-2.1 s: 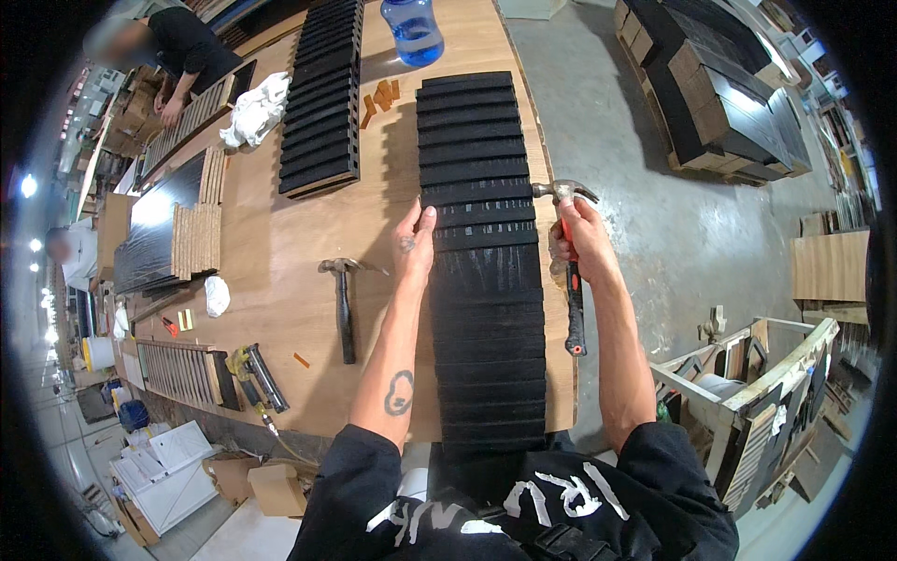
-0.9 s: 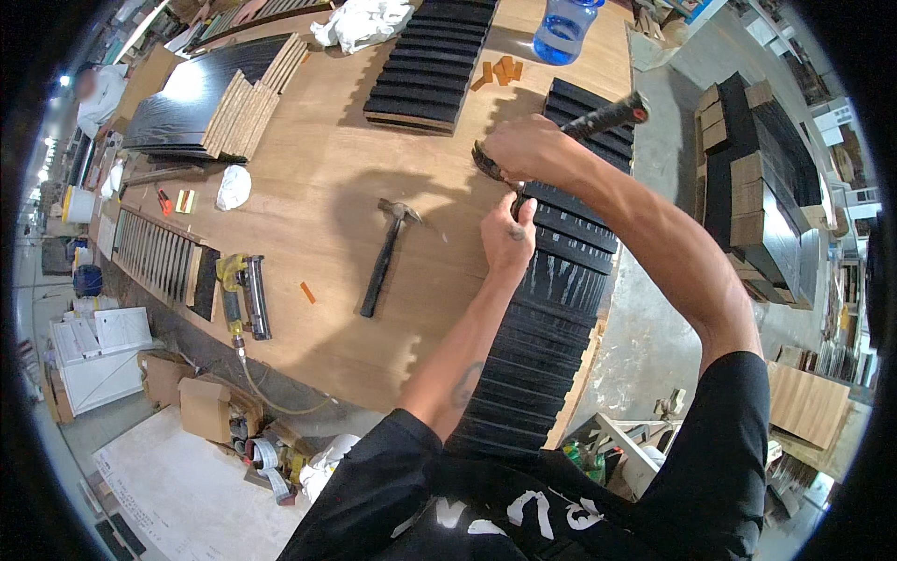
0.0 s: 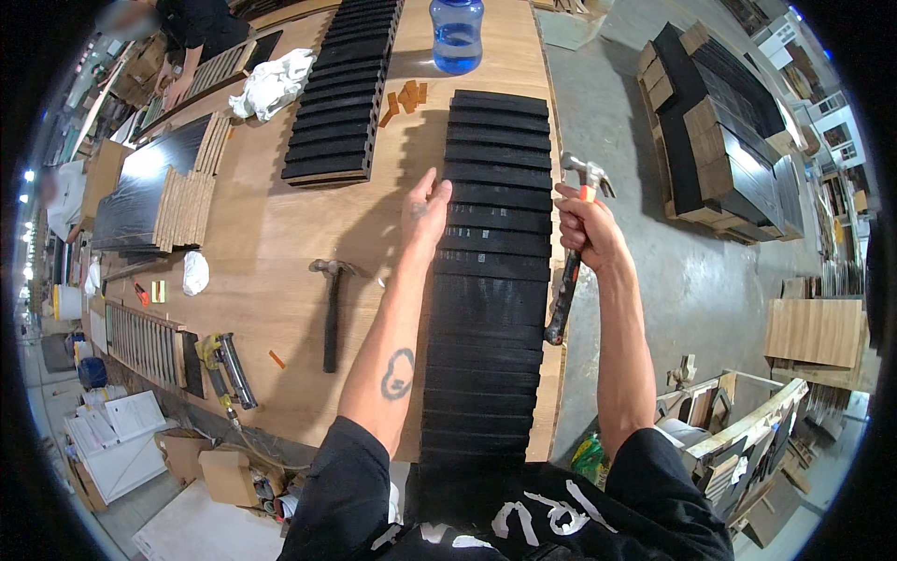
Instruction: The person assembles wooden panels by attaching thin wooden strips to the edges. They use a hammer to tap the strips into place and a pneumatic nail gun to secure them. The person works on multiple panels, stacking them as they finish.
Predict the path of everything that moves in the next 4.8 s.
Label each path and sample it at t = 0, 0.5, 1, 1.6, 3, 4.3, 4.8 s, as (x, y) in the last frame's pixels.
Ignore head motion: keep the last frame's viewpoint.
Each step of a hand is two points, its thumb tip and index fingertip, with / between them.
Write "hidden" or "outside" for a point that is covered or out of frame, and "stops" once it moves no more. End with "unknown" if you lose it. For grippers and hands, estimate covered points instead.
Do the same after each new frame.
claw hammer with orange and black handle: (575, 243) (571, 220) (579, 200) (488, 147) (576, 265) (581, 277) (575, 249)
left hand: (445, 184)/(433, 173) (447, 159)/(437, 152) (452, 147)/(443, 138) (455, 213)/(445, 203) (446, 213)/(438, 194) stops
right hand: (560, 204)/(554, 188) (552, 182)/(558, 176) (558, 160)/(556, 152) (463, 167)/(472, 154) (561, 221)/(568, 227) (583, 224)/(573, 237) (573, 199)/(569, 207)

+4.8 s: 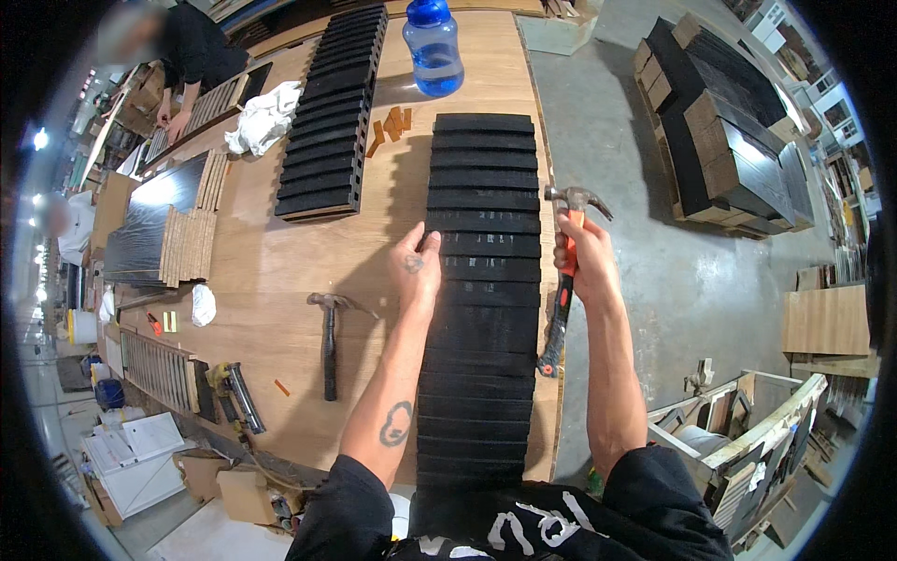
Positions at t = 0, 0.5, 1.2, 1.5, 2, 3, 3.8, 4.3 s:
claw hammer with orange and black handle: (568, 271) (498, 203) (561, 219) (559, 229) (560, 222) (560, 183) (456, 65) (421, 80)
black slatted wooden panel: (481, 290) (490, 293) (484, 285) (483, 285) (484, 284) (488, 275) (509, 270) (523, 266)
left hand: (438, 234)/(424, 223) (440, 236)/(426, 229) (439, 173)/(431, 158) (438, 173)/(430, 161) (435, 173)/(427, 161) (444, 130)/(441, 128) (468, 149)/(447, 143) (475, 144)/(451, 145)
right hand: (563, 219)/(560, 228) (432, 206)/(447, 202) (541, 175)/(552, 177) (539, 183)/(550, 185) (543, 176)/(547, 173) (538, 144)/(547, 147) (428, 109)/(430, 99) (409, 113)/(409, 109)

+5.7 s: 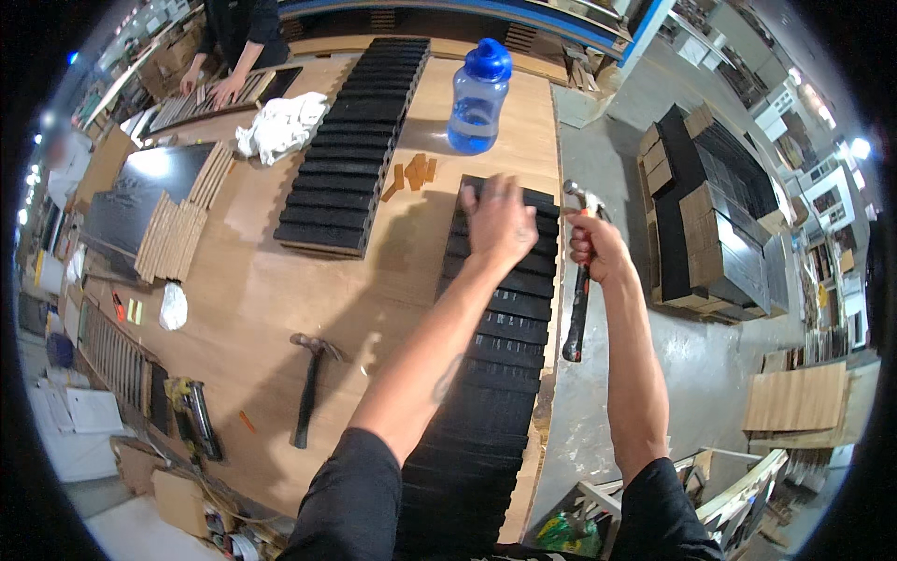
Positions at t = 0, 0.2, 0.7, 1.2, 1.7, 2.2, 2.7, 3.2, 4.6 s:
claw hammer with orange and black handle: (582, 264) (593, 220) (478, 127) (485, 147) (571, 257) (560, 332) (528, 514) (355, 388) (355, 388)
black slatted wooden panel: (493, 346) (498, 339) (502, 333) (502, 333) (474, 340) (462, 353) (481, 390) (474, 409) (702, 379)
left hand: (523, 209)/(506, 179) (562, 215)/(544, 195) (576, 201)/(564, 178) (581, 206)/(568, 170) (451, 187)/(445, 188) (438, 264)/(429, 257) (421, 510)/(406, 482) (404, 543)/(413, 537) (457, 299)/(446, 249)
right hand: (568, 212)/(572, 216) (563, 164)/(572, 181) (430, 156)/(430, 150) (438, 160)/(448, 150) (552, 220)/(563, 222) (552, 300)/(551, 303) (492, 482)/(504, 469) (398, 429)/(424, 401) unknown

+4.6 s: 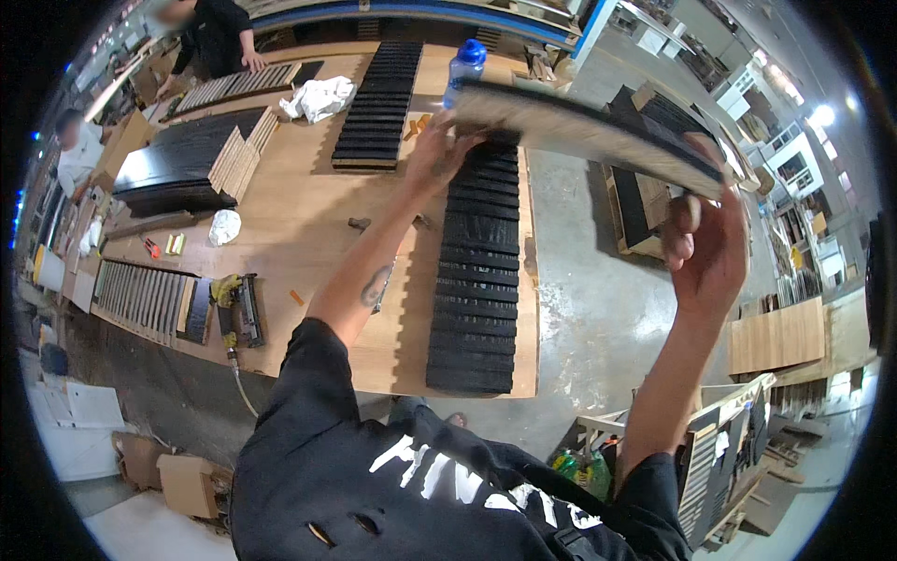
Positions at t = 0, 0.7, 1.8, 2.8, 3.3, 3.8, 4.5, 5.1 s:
black slatted wooden panel: (589, 133) (554, 93) (501, 237) (498, 239) (480, 260) (481, 265) (462, 244) (462, 244)
right hand: (724, 194)/(684, 150) (640, 47)/(649, 48) (530, 216)/(548, 222) (530, 213)/(547, 221) (534, 361)/(523, 358) (542, 357)/(531, 351) (274, 449)/(289, 452) (122, 378)/(133, 378)

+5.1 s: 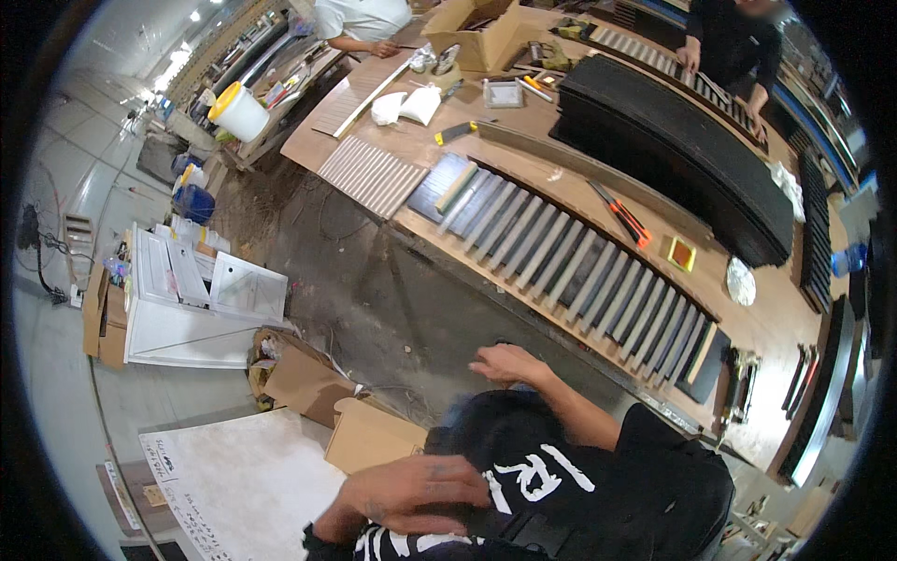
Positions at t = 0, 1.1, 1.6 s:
bunch of thin wooden strips with glue: (402, 189) (389, 173) (395, 168)
left hand: (464, 529)/(491, 502) (277, 195)/(282, 196) (278, 195)/(290, 198)
right hand: (475, 367)/(485, 366) (383, 218)/(417, 192) (389, 209)/(423, 188)

